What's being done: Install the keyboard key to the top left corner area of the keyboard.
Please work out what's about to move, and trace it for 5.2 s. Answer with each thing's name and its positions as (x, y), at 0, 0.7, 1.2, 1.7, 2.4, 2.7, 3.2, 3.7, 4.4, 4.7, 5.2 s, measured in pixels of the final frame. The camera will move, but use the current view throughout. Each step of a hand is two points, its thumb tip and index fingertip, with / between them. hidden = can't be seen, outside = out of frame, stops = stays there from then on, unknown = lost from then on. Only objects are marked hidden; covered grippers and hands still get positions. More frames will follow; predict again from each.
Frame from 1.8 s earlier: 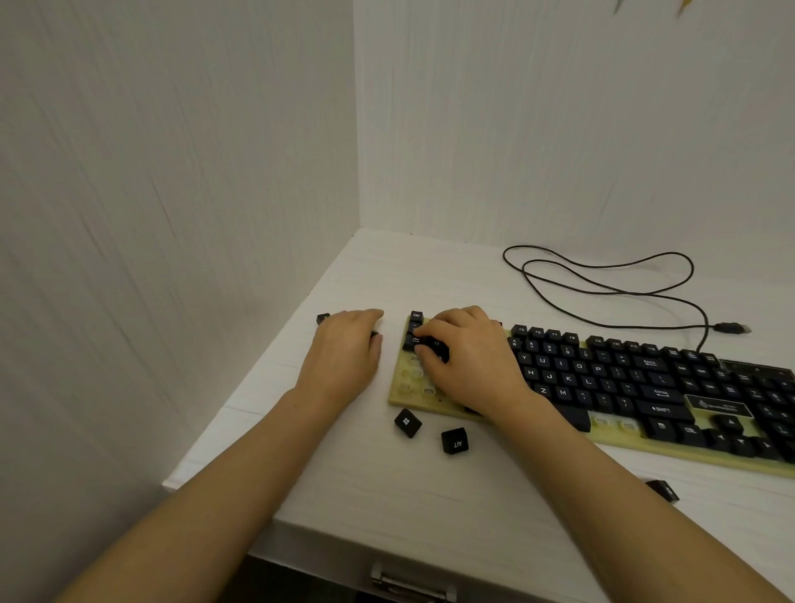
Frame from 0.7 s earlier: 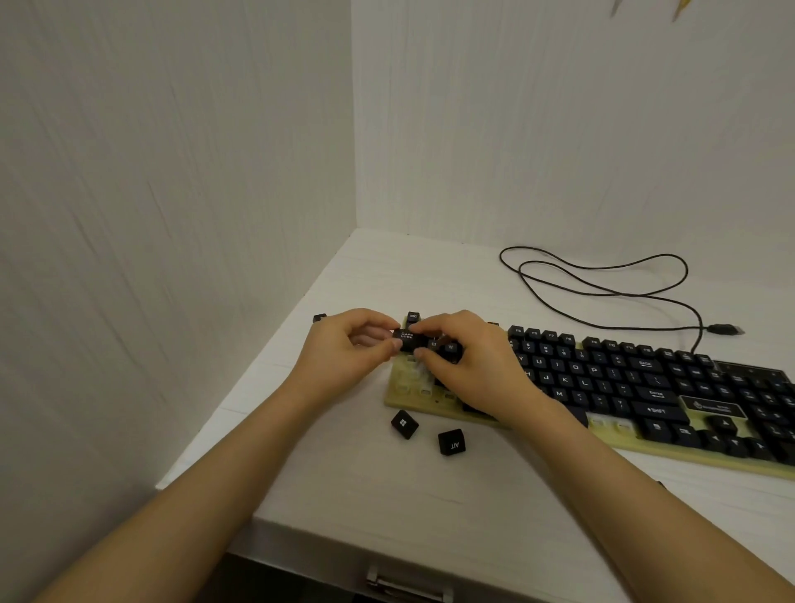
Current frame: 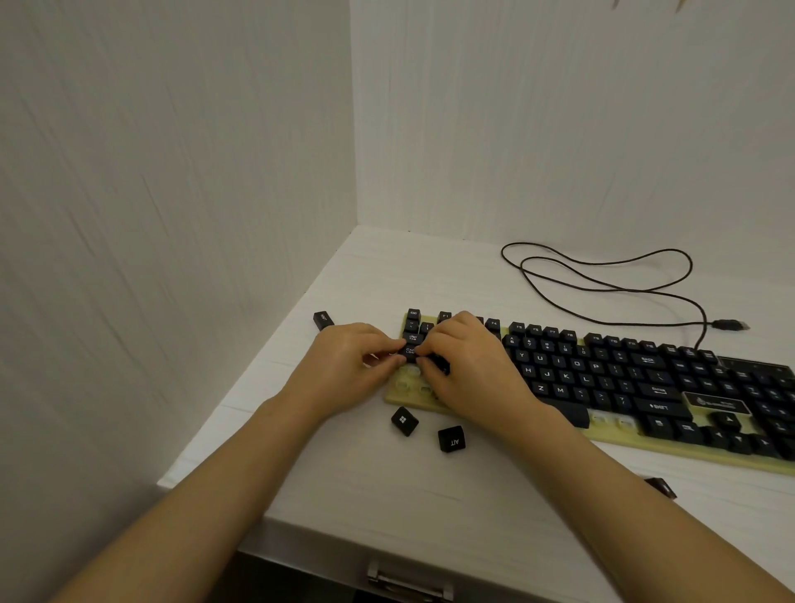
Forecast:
long black Shift keycap: (323, 321) (323, 321) (323, 321) (350, 326) (388, 333) (391, 336) (408, 342) (416, 361) (411, 371) (414, 370) (408, 364)
black Ctrl keycap: hidden (324, 343) (324, 343) (324, 343) (324, 343) (324, 343) (324, 343) (324, 343) (324, 343) (324, 343) (354, 351)
left hand: (401, 357)/(405, 344) (402, 357)/(411, 349) (374, 331)/(380, 312) (341, 342)/(339, 351) (413, 345)/(396, 321) (414, 336)/(399, 330) (392, 341)/(401, 326) (402, 368)/(410, 354) (399, 366)/(408, 364) (402, 368)/(409, 367) (372, 354)/(375, 319)
right hand: (426, 359)/(425, 359) (419, 358)/(420, 361) (415, 357)/(416, 340) (413, 354)/(413, 335) (407, 353)/(407, 324) (407, 344)/(404, 335) (413, 350)/(417, 336) (425, 364)/(430, 361) (422, 365)/(423, 367) (422, 373)/(427, 373) (428, 366)/(427, 370)

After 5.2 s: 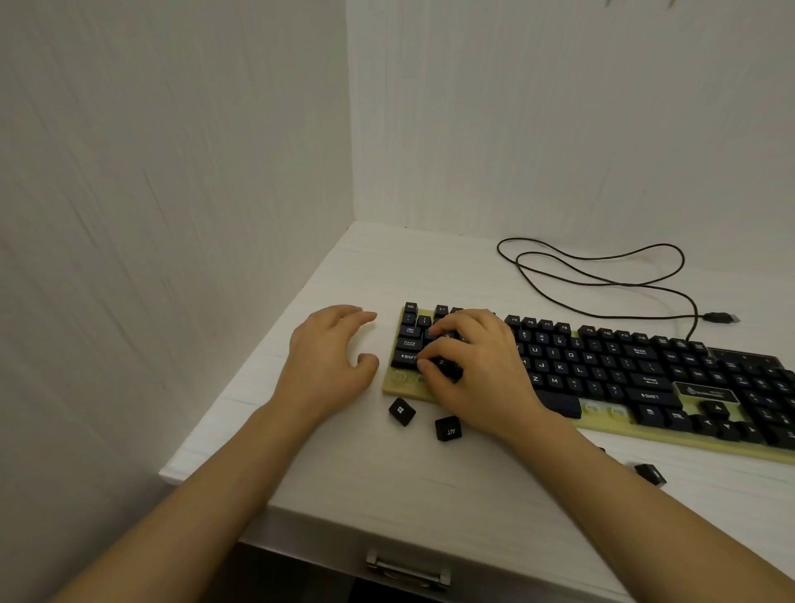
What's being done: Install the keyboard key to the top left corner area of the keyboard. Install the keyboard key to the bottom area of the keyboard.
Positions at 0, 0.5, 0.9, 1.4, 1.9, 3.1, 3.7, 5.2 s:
black Ctrl keycap: (353, 344) (378, 350) (376, 353) (387, 345) (401, 354) (400, 360) stops
left hand: (369, 346)/(373, 312) (356, 348)/(367, 328) (383, 356)/(385, 333) (391, 349)/(406, 326) (393, 361)/(403, 341) (385, 360)/(398, 353) (393, 361)/(405, 354) (391, 366)/(400, 354)
right hand: (424, 357)/(424, 361) (422, 362)/(422, 356) (422, 357)/(423, 350) (415, 349)/(415, 335) (411, 358)/(411, 345) (411, 358)/(404, 351) (409, 370)/(407, 358) (405, 367)/(405, 364)

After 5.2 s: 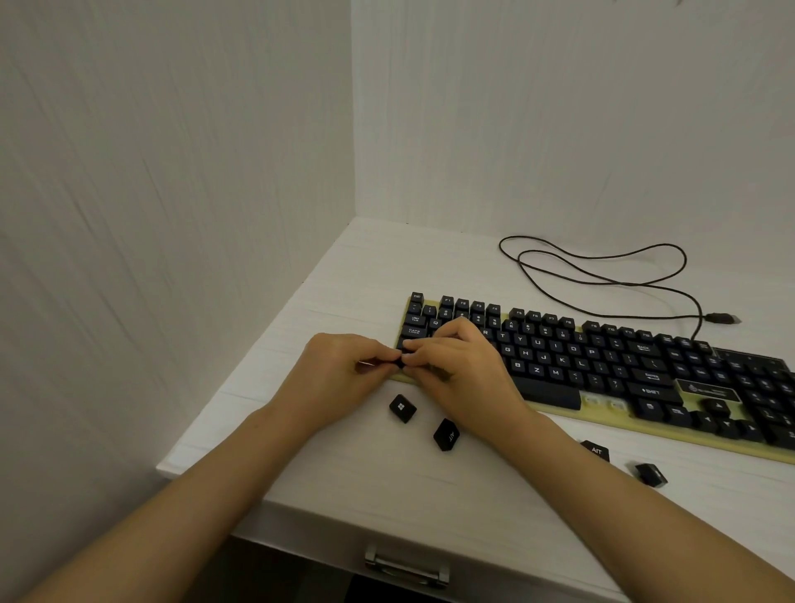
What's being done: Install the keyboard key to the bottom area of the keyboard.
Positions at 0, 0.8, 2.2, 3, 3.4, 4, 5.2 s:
black Windows keycap: (402, 408) (402, 408) (425, 360) (426, 365) (427, 365) hidden hidden
black Alt keycap: (446, 434) (446, 434) (446, 434) (446, 434) (446, 434) (446, 434) (460, 348)
left hand: (392, 363)/(401, 350) (394, 418)/(416, 393) (422, 362)/(420, 355) (418, 367)/(420, 355) (417, 366)/(422, 356) (446, 405)/(447, 382) (434, 346)/(449, 333)
right hand: (406, 363)/(406, 360) (424, 349)/(416, 342) (431, 366)/(433, 358) (431, 367)/(431, 364) (428, 371)/(433, 369) (448, 347)/(445, 353) (445, 357)/(449, 338)

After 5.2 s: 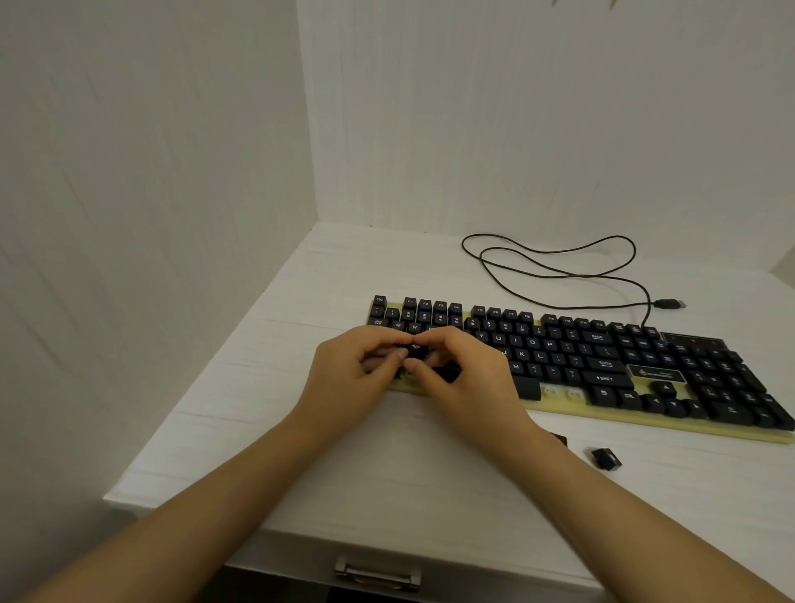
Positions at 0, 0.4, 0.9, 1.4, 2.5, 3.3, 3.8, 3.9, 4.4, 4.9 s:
black Alt keycap: (416, 351) (415, 355) (411, 361) (412, 371) hidden (413, 371) stops
black Alt keycap: (560, 439) (560, 439) (560, 439) (560, 439) (560, 439) (560, 439) (555, 441) (552, 433) (572, 389) (563, 390)
left hand: (396, 350)/(409, 335) (405, 360)/(410, 341) (407, 364)/(411, 342) (406, 365)/(412, 362) (441, 365)/(443, 336) (542, 415)/(523, 393) (562, 444)/(560, 419) (560, 437)/(560, 421) (579, 399)/(572, 375) (568, 396)/(555, 383)
right hand: (406, 359)/(409, 340) (420, 364)/(413, 346) (418, 369)/(418, 365) (418, 369)/(420, 371) (451, 345)/(441, 342) (532, 358)/(520, 354) (533, 325)/(520, 319) (533, 324)/(522, 318) (576, 343)/(562, 336) (575, 378)/(563, 376)

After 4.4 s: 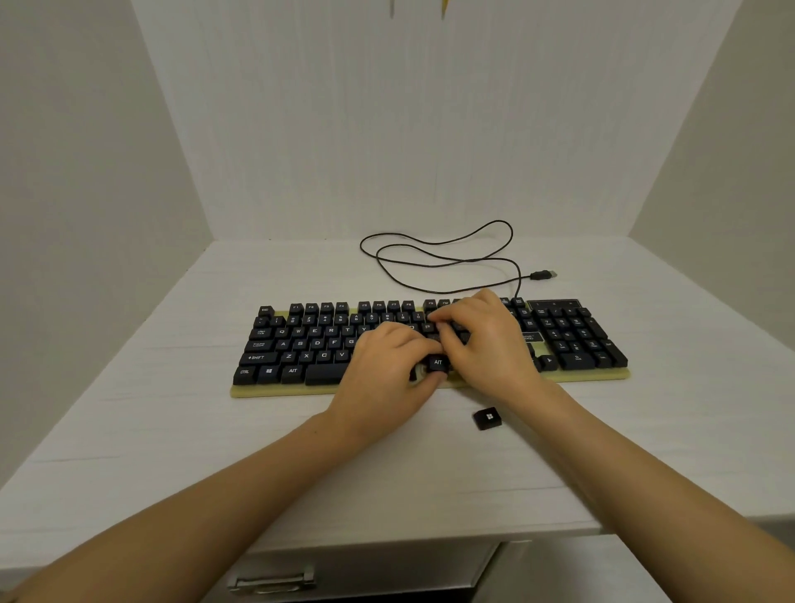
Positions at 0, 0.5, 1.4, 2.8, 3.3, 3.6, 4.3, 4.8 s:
black Windows keycap: (487, 418) (487, 418) (487, 418) (451, 362) (450, 365) stops
left hand: (445, 372)/(442, 351) (437, 371)/(428, 362) (426, 369)/(427, 370) (453, 368)/(450, 351) (450, 370)/(446, 359) (449, 371)/(446, 364) (441, 368)/(449, 358) (442, 366)/(441, 368)
right hand: (441, 322)/(431, 317) (440, 354)/(435, 353) (432, 367)/(436, 365) (455, 329)/(451, 333) (460, 363)/(452, 355) (453, 360)/(453, 355) (456, 365)/(453, 355) (458, 366)/(457, 358)

